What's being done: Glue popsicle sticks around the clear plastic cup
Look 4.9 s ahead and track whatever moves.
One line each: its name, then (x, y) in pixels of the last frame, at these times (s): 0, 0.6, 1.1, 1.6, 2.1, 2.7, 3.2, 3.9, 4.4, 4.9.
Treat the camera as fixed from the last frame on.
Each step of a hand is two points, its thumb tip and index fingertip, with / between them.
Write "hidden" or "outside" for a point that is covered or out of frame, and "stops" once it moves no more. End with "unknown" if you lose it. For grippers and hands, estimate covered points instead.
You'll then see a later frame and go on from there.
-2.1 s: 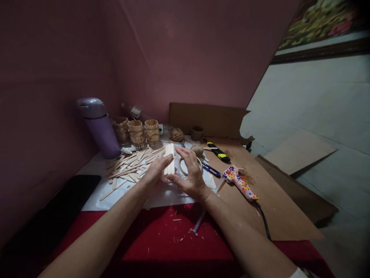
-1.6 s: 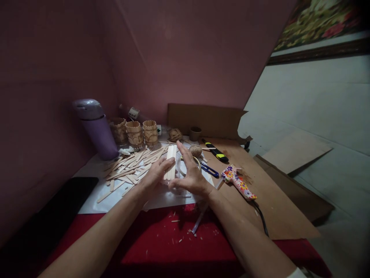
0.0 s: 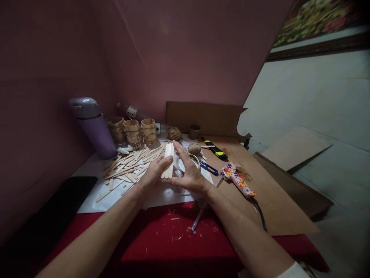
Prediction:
clear plastic cup with popsicle sticks: (169, 163) (167, 160) (162, 153) (163, 154) (167, 157) (177, 171) stops
floral hot glue gun: (234, 176) (234, 176) (234, 176) (234, 175) (249, 169) (203, 191) (197, 190) stops
left hand: (177, 157)/(175, 159) (172, 155)/(165, 148) (168, 152)/(165, 150) (165, 151)/(165, 152) (169, 151)/(170, 154) (180, 163)/(185, 174) (181, 163)/(183, 179) (181, 163)/(184, 176) (180, 163)/(184, 179) (182, 164)/(184, 176)
right hand: (161, 182)/(172, 139) (163, 181)/(172, 139) (182, 150)/(184, 133) (229, 180)/(233, 173) (242, 175)/(246, 177) (196, 204)/(206, 214) (190, 199)/(206, 213) (189, 198)/(206, 216) (189, 199)/(208, 218) (190, 198)/(209, 221)

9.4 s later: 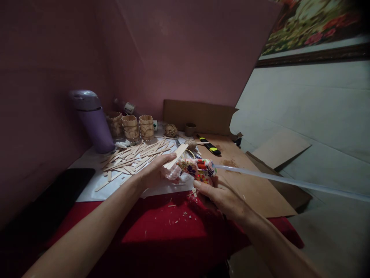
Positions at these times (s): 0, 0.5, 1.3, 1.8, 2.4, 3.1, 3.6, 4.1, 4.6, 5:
floral hot glue gun: (198, 169) (199, 168) (202, 165) (203, 164) (204, 162) (206, 162) (208, 160) (210, 159) (215, 158) (223, 155)
left hand: (179, 156)/(184, 165) (179, 156)/(182, 165) (180, 156)/(183, 162) (181, 156)/(184, 163) (182, 156)/(185, 162) (182, 156)/(185, 162) (182, 157)/(185, 164) (182, 157)/(183, 163) (180, 157)/(184, 162) (174, 154)/(181, 157)
right hand: (190, 178)/(201, 194) (191, 178)/(204, 195) (194, 176)/(205, 196) (195, 175)/(205, 195) (196, 173)/(207, 192) (197, 171)/(209, 191) (199, 170)/(212, 192) (201, 168)/(209, 184) (204, 167)/(210, 186) (213, 163)/(212, 172)

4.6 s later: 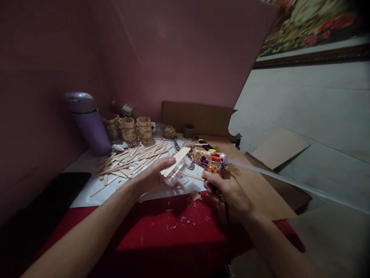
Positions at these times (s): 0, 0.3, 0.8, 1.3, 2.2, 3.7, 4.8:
clear plastic cup with popsicle sticks: (176, 167) (173, 164) (170, 160) (146, 138) (141, 137) (172, 157) (175, 161)
floral hot glue gun: (212, 161) (221, 158) (229, 161) (224, 170) stops
wooden popsicle stick: hidden hidden hidden hidden (167, 143) (180, 148) (179, 155)
left hand: (178, 160)/(182, 164) (171, 157)/(179, 159) (166, 154)/(177, 155) (142, 135)/(152, 133) (137, 134)/(143, 132) (176, 161)/(179, 152) (181, 166)/(181, 159)
right hand: (202, 171)/(208, 189) (211, 166)/(210, 175) (224, 168)/(225, 169) (222, 171)/(224, 172) (166, 141)/(163, 139) (177, 146)/(181, 138) (178, 143)/(181, 145)

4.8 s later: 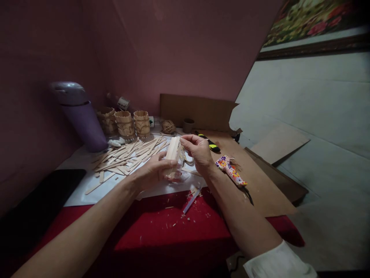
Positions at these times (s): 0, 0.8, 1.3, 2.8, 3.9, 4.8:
clear plastic cup with popsicle sticks: (174, 157) (170, 156) (164, 151) (160, 148) stops
wooden popsicle stick: (179, 151) (174, 155) (167, 147) (161, 144) stops
left hand: (181, 162)/(180, 155) (179, 161)/(177, 149) (170, 152)/(169, 150) (167, 147)/(167, 143) stops
right hand: (178, 139)/(180, 141) (173, 143)/(177, 145) (170, 145)/(172, 134) (158, 165)/(160, 139) (163, 161)/(161, 139) (163, 159)/(160, 139)

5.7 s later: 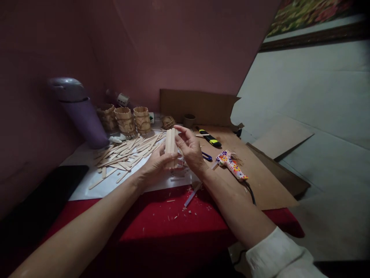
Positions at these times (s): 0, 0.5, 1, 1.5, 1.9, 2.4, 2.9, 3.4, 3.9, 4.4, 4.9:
clear plastic cup with popsicle sticks: (172, 148) (173, 149) (170, 146) (156, 137) (155, 137) (158, 141) (160, 142) (162, 152) stops
wooden popsicle stick: (173, 146) (177, 146) (175, 145) (159, 134) (156, 132) (163, 139) (164, 141) (167, 150) stops
left hand: (180, 152)/(179, 141) (181, 154)/(176, 141) (179, 151)/(173, 139) (165, 142)/(161, 137) (164, 139)/(160, 136) (169, 146)/(158, 136) (169, 149)/(157, 137) (169, 158)/(160, 142) (171, 157)/(156, 134) (171, 157)/(160, 139) (170, 156)/(158, 139)
right hand: (174, 135)/(172, 126) (177, 132)/(175, 127) (176, 132)/(174, 129) (161, 151)/(170, 127) (165, 146)/(168, 130) (172, 144)/(164, 142) (170, 149)/(162, 146) (181, 136)/(174, 141) (174, 137)/(169, 133) (172, 145)/(159, 134) (174, 147)/(163, 138)

